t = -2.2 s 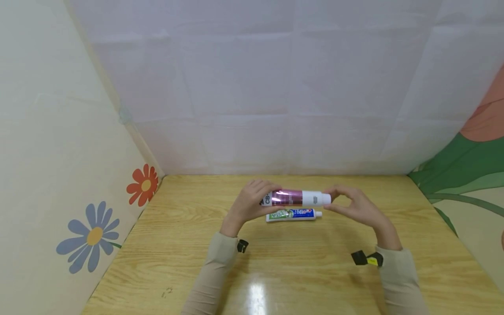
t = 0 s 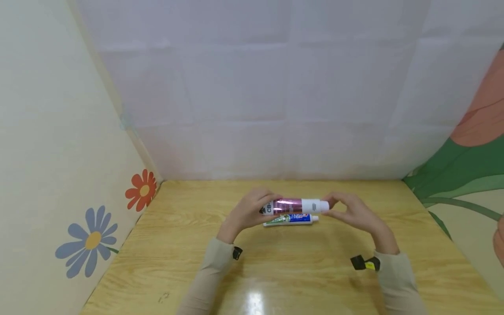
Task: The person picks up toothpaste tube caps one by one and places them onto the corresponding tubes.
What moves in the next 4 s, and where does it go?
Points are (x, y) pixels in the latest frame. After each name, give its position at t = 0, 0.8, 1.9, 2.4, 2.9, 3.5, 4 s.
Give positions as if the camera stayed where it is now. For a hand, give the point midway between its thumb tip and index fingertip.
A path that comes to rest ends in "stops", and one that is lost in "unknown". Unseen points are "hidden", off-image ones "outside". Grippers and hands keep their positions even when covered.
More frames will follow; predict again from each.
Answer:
pink and white toothpaste tube: (291, 207) (291, 213) (291, 227) (290, 233) (290, 238) (291, 242) (291, 242)
white toothpaste cap: (324, 207) (324, 213) (323, 227) (323, 234) (322, 238) (322, 241) (322, 243)
left hand: (271, 208) (268, 215) (265, 230) (264, 236) (264, 241) (264, 244) (263, 245)
right hand: (314, 209) (313, 215) (313, 229) (313, 235) (313, 240) stops

